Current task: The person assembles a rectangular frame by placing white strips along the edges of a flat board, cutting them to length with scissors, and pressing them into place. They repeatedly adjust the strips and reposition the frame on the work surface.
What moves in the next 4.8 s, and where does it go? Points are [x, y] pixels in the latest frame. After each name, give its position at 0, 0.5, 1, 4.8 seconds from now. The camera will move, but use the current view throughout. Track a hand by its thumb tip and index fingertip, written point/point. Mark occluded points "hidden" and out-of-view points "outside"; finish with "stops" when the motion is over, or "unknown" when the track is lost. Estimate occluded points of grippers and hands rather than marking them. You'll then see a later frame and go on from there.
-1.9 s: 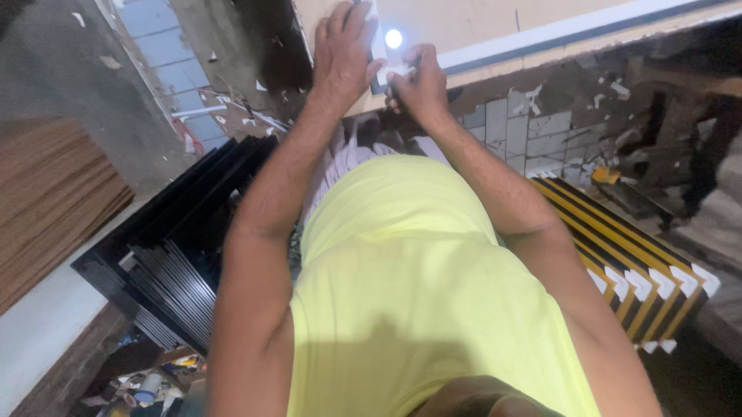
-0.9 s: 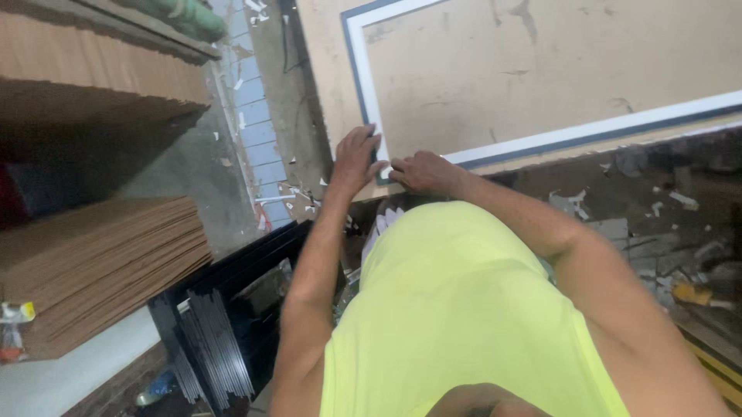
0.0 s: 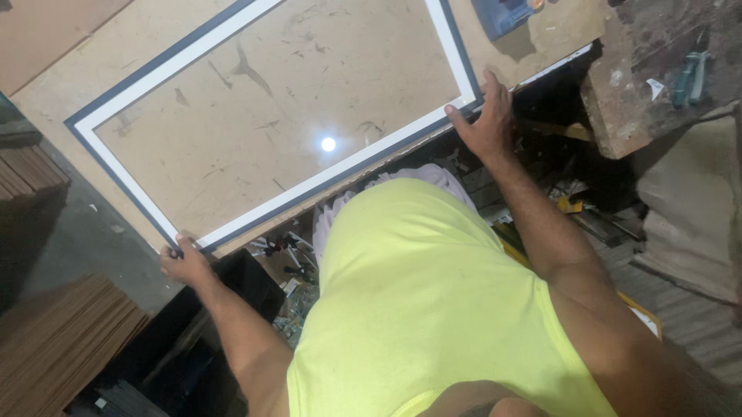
dark frame with white-bordered glass: [278, 93] [268, 100] [270, 108] [270, 108]
left hand: [179, 234]/[167, 245] [187, 243]/[167, 264] [195, 268]/[179, 285] [150, 139]/[104, 134]
right hand: [451, 107]/[490, 69] [511, 2]/[512, 8] [518, 22]/[520, 25] [97, 109]/[97, 85]

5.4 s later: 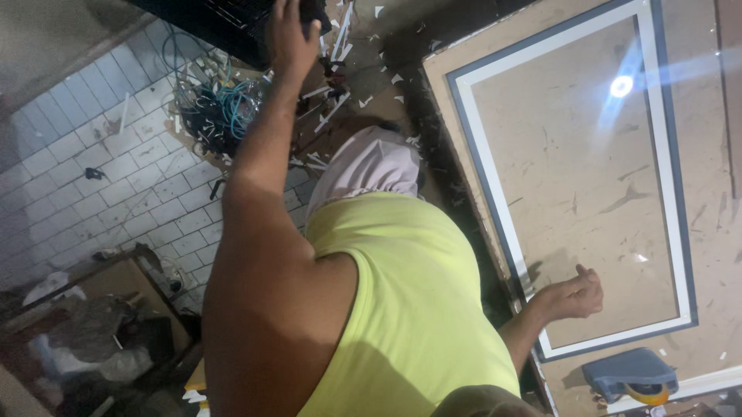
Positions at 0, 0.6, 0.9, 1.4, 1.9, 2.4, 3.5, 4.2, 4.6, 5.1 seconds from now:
black rectangular frame: hidden hidden hidden [242, 11] [408, 40] [614, 292] [580, 232] [567, 299] [567, 299] hidden
left hand: [318, 22]/outside outside outside [288, 17]/[293, 15] [378, 134]/[395, 71] [426, 103]/[445, 101] [450, 99]/[476, 42] [422, 235]/[455, 253] [315, 340]/[317, 351] outside
right hand: [594, 276]/[578, 267] [471, 258]/[470, 261] [448, 246]/[448, 252] [348, 131]/[368, 121] [419, 163]/[432, 161] [569, 409]/[561, 398] unknown

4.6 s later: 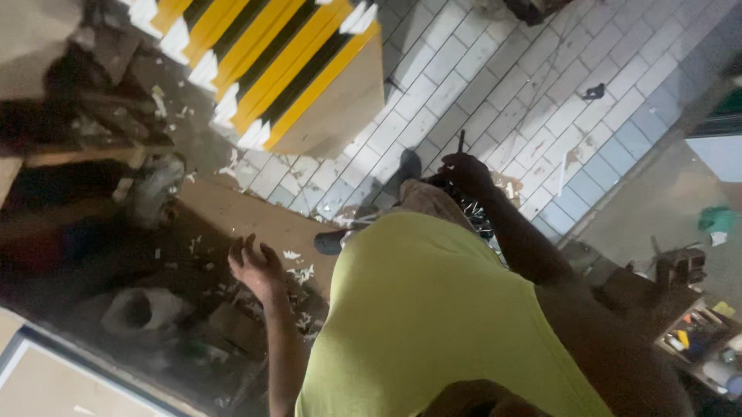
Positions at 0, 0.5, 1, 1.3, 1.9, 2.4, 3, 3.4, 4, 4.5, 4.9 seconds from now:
left hand: [263, 241]/[252, 235] [429, 2]/outside outside outside outside outside outside outside outside unknown
right hand: [441, 169]/[444, 159] outside outside outside outside outside outside outside outside outside outside

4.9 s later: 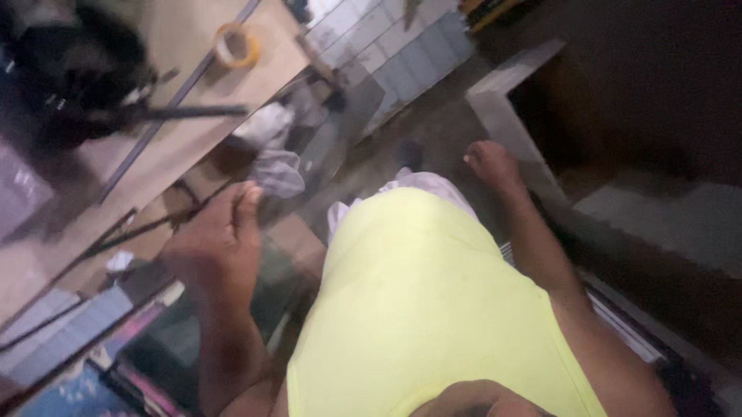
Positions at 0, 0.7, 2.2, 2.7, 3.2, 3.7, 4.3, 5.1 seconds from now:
clear glass pane: [296, 151] outside hidden hidden outside outside outside outside
left hand: [252, 192]/[242, 189] outside unknown
right hand: [465, 160]/[470, 152] outside outside outside outside outside outside outside

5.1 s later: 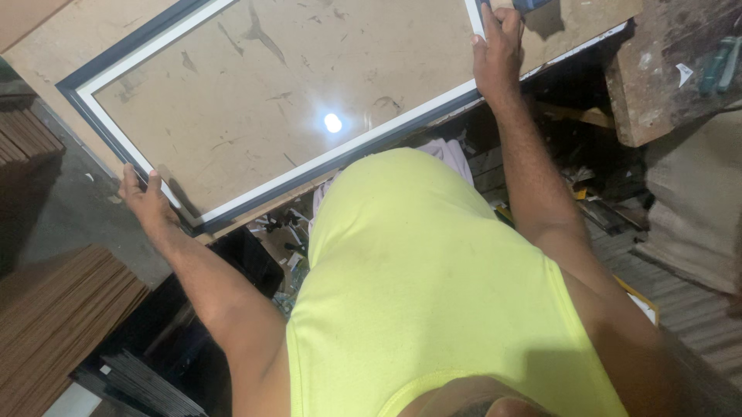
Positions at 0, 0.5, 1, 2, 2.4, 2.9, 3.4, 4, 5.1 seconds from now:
dark frame with white-bordered glass: [278, 87] [278, 87] [281, 91] [286, 92] [285, 84] [299, 84] stops
black rectangular frame: [278, 87] [284, 87] [281, 90] [286, 92] [285, 84] [299, 84] stops
clear glass pane: [278, 87] [283, 85] [279, 88] [287, 90] [286, 82] [299, 84] stops
long white strip: hidden hidden hidden hidden hidden hidden hidden [311, 112] [335, 157]
left hand: [156, 175]/[132, 166] [184, 221]/[170, 216] [212, 233]/[182, 225] [214, 230]/[182, 225] [216, 230]/[180, 224] [274, 200]/[234, 206] [408, 86]/[392, 69] [208, 142]/[201, 132] [219, 215]/[184, 227]
right hand: [476, 38]/[487, 5] [496, 75]/[507, 53] [488, 101]/[501, 57] [501, 92]/[506, 61] [504, 93]/[510, 61] unknown

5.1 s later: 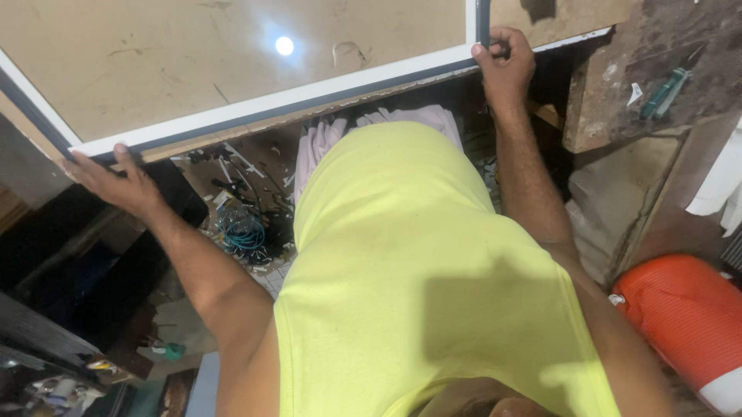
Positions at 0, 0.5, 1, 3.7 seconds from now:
left hand: [118, 144]/[67, 152] [92, 150]/[56, 157] [158, 153]/[122, 162] [108, 1]/[116, 9]
right hand: [477, 49]/[491, 34] [493, 42]/[503, 35] outside unknown

